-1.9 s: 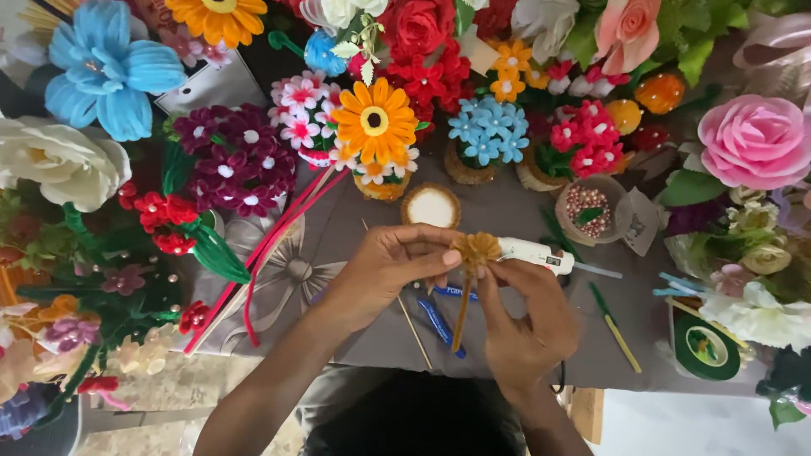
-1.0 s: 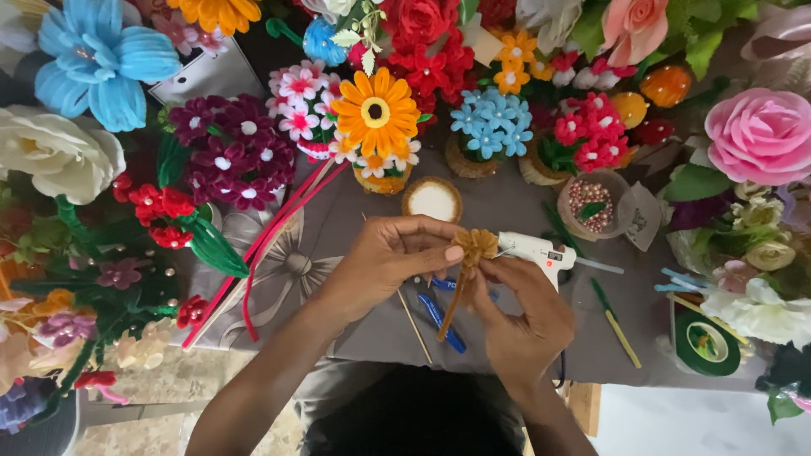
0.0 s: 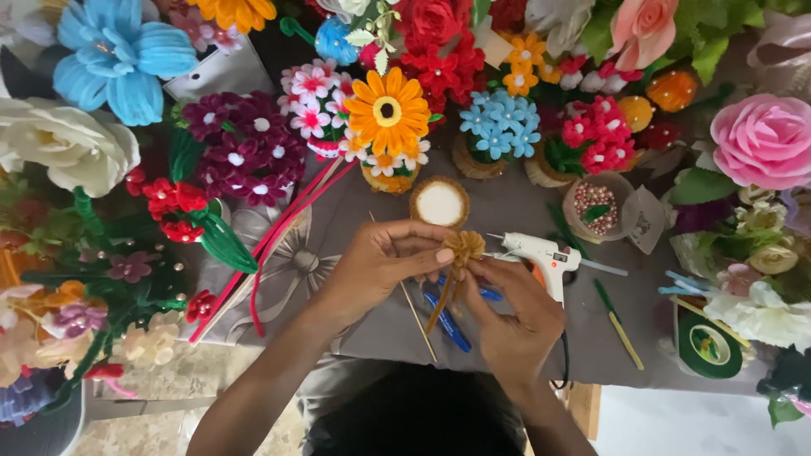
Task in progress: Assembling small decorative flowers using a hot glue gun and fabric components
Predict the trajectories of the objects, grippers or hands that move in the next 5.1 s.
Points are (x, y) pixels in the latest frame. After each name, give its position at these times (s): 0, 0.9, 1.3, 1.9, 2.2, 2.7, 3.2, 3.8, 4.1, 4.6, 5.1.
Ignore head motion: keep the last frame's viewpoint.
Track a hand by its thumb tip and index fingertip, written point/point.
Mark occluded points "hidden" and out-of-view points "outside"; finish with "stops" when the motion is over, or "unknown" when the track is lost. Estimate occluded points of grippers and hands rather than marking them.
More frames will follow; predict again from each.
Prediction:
brown pipe-cleaner flower piece: (471, 250) (430, 254) (424, 259) (413, 257) (412, 264) (434, 277) (460, 300) (445, 256) (482, 280) (464, 246) (457, 217)
brown pipe-cleaner flower piece: (450, 279) (397, 267) (373, 262) stops
wooden skewer: (404, 289) (404, 289) (404, 289) (404, 289) (405, 273) (451, 293) (496, 309) (518, 291) (501, 278) (506, 289) (610, 301)
left hand: (449, 257)/(457, 242) (377, 257)/(377, 234) (362, 259)/(383, 237) (384, 257)/(390, 254) (388, 262)/(383, 268) (436, 302)/(434, 294) (453, 300)/(453, 305) (434, 280)/(445, 262) (473, 291)/(484, 282) (444, 247)/(460, 232) (446, 220)/(448, 213)
right hand: (465, 274)/(473, 261) (440, 276)/(440, 266) (439, 277)/(435, 271) (423, 274)/(421, 270) (423, 280)/(424, 276) (454, 300)/(451, 290) (480, 310)/(465, 294) (552, 318)/(543, 307) (513, 294)/(507, 294) (533, 325)/(529, 322) (600, 313)/(602, 307)

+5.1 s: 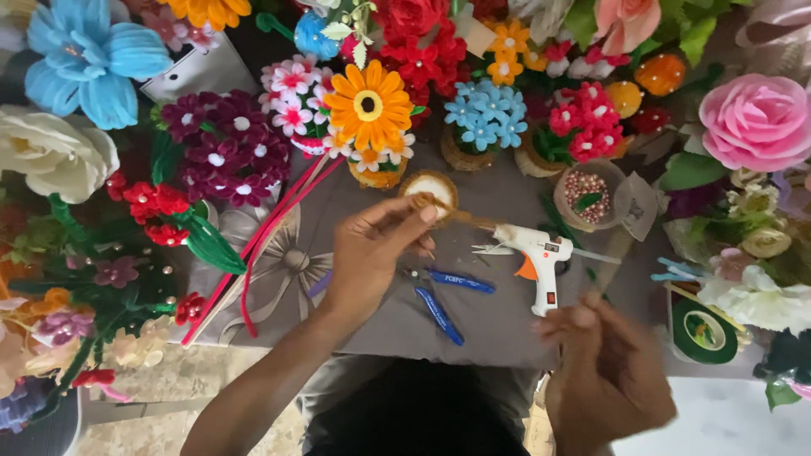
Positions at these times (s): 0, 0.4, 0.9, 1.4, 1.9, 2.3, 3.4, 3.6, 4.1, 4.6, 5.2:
brown pipe-cleaner flower piece: (444, 209) (462, 238) (483, 249) (481, 248) (479, 252) (479, 246) (483, 242) (488, 253) (491, 257) (483, 248) (480, 238)
wooden skewer: (601, 289) (477, 257) (484, 267) (483, 265) (489, 283) (491, 265) (522, 280) (521, 293) (509, 298) (496, 276) (495, 255)
left hand: (432, 213)/(435, 205) (462, 252)/(468, 238) (463, 239)/(472, 246) (464, 238)/(473, 245) (473, 248)/(480, 254) (468, 236)/(475, 238) (473, 231)/(487, 230) (480, 241)/(494, 241) (492, 256)/(493, 259) (474, 238)/(478, 247) (467, 228)/(473, 238)
right hand: (589, 302)/(592, 295) (482, 272)/(477, 265) (485, 271)/(479, 266) (488, 276)/(484, 273) (492, 263)/(485, 263) (492, 258)/(488, 265) (487, 267)/(490, 248) (491, 262)/(480, 274) (509, 256)/(501, 252) (504, 260)/(503, 253) (503, 258)/(499, 245)

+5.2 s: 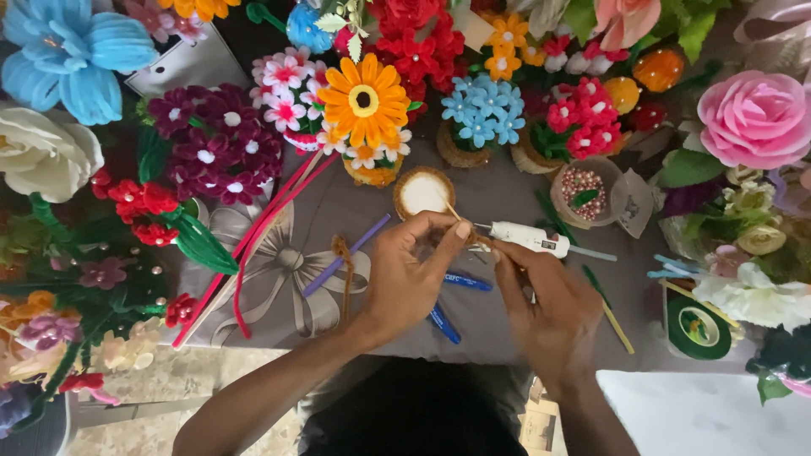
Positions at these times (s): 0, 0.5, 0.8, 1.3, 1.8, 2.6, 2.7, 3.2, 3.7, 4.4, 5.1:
brown pipe-cleaner flower piece: (476, 237) (473, 233) (473, 235) (479, 250) (469, 229) (459, 209) (460, 212) (466, 218) (466, 232) (459, 217) (466, 221)
wooden skewer: (493, 255) (491, 256) (506, 268) (515, 295) (497, 268) (480, 231) (481, 233) (497, 246) (499, 272) (478, 233) (495, 242)
left hand: (464, 227)/(470, 236) (460, 218)/(466, 223) (462, 219)/(467, 223) (468, 236)/(478, 248) (454, 216)/(460, 231) (442, 195)/(450, 207) (446, 192)/(454, 204) (450, 200)/(455, 210) (450, 216)/(456, 223) (442, 201)/(445, 208) (445, 210)/(452, 217)
right hand: (500, 257)/(496, 244) (479, 270)/(489, 262) (472, 268)/(481, 262) (496, 267)/(480, 279) (502, 227)/(504, 228) (474, 246)/(470, 244) (471, 250)/(469, 250) (473, 250)/(478, 249) (496, 236)/(496, 232) (480, 252)/(483, 245) (480, 246)/(477, 248)

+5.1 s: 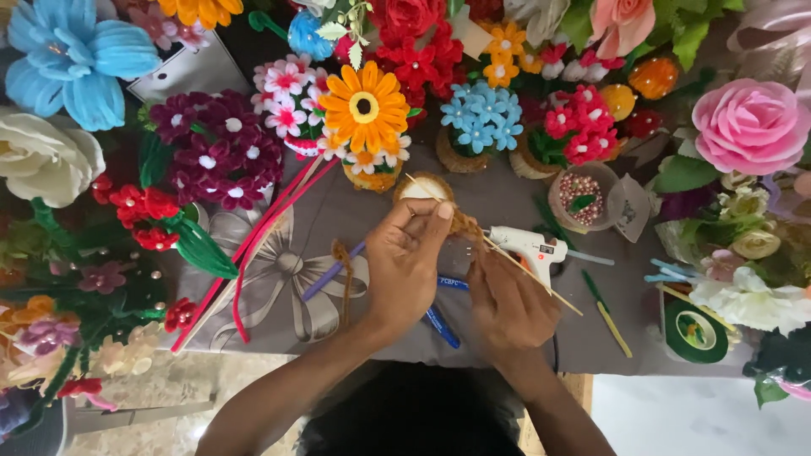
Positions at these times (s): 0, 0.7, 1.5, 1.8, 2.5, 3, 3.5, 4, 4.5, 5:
brown pipe-cleaner flower piece: (465, 225) (468, 226) (464, 225) (470, 231) (471, 230) (466, 232) (466, 229) (452, 242) (437, 243) (421, 240)
wooden skewer: (494, 246) (491, 245) (486, 238) (490, 245) (503, 249) (504, 255) (495, 251) (480, 257) (457, 255) (448, 264)
left hand: (444, 215)/(451, 221) (446, 213)/(453, 219) (447, 218)/(450, 218) (448, 220)/(454, 225) (448, 221)/(454, 225) (449, 218)/(457, 223) (443, 216)/(448, 218) (452, 251)/(451, 230) (430, 242)/(436, 228) (448, 263)/(445, 228)
right hand: (479, 250)/(476, 252) (484, 253)/(477, 261) (483, 267)/(483, 246) (498, 239)/(480, 251) (485, 247)/(483, 235) (478, 247)/(481, 236) (508, 261)/(497, 247) (524, 283)/(515, 298) (504, 289)/(497, 300) (481, 298)/(479, 304)

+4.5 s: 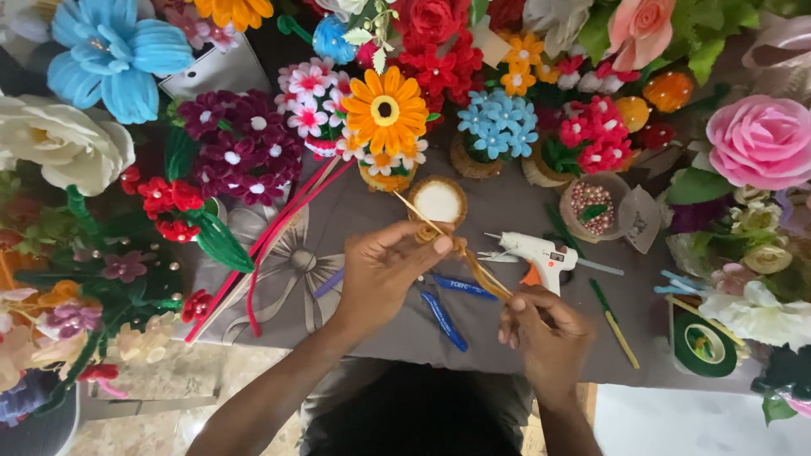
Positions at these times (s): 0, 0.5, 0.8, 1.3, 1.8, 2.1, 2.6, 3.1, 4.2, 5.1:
brown pipe-cleaner flower piece: (455, 246) (439, 243) (439, 245) (428, 228) (262, 187) (305, 235) (425, 242) (468, 244) (450, 238) (409, 255)
brown pipe-cleaner flower piece: (360, 260) (360, 260) (360, 260) (360, 260) (360, 260) (360, 260) (360, 260) (360, 260) hidden (345, 277)
wooden skewer: (471, 260) (462, 268) (462, 268) (448, 255) (429, 289) (400, 257) (383, 248) stops
left hand: (448, 245)/(454, 231) (464, 266)/(462, 232) (464, 266)/(461, 251) (450, 240)/(456, 239) (300, 204)/(306, 200) (330, 259)/(330, 257) (435, 271)/(425, 270) (459, 271)/(457, 263) (447, 233)/(447, 221) (360, 259)/(344, 245)
right hand: (517, 295)/(509, 306) (494, 303)/(491, 308) (495, 306)/(492, 311) (476, 304)/(474, 311) (471, 343)/(465, 343) (417, 307)/(427, 308) (419, 272)/(433, 219) (475, 240)/(467, 216) (467, 268)/(463, 242) (425, 275)/(426, 272)

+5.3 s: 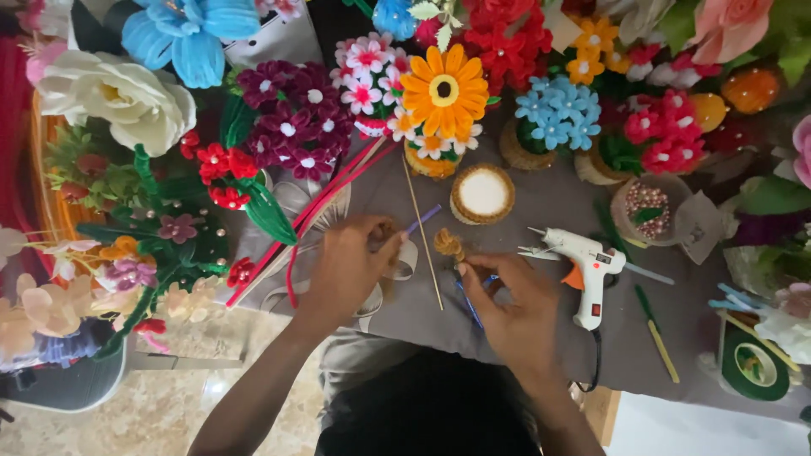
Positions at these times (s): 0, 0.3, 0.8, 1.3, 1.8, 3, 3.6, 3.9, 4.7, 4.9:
brown pipe-cleaner flower piece: (450, 244) (463, 240) (515, 247) (515, 239) (526, 240) (523, 243) (521, 243) (516, 240) stops
brown pipe-cleaner flower piece: (387, 236) (401, 257) (485, 261) (505, 248) (511, 254) (507, 269) (515, 269) (506, 261) (513, 261) (515, 259)
left hand: (404, 237)/(392, 226) (408, 231)/(411, 217) (480, 238)/(491, 224) (486, 232)/(498, 213) (509, 252)/(503, 222) (513, 235)/(505, 230) (523, 238)/(520, 224) (510, 228)/(509, 218) stops
right hand: (463, 263)/(465, 263) (472, 260)/(472, 259) (511, 269)/(507, 275) (513, 259)/(509, 266) (523, 257)/(517, 269) (518, 263)/(510, 274) (518, 266)/(509, 271) (524, 258)/(504, 259) (517, 268)/(507, 253) (516, 267)/(509, 254)

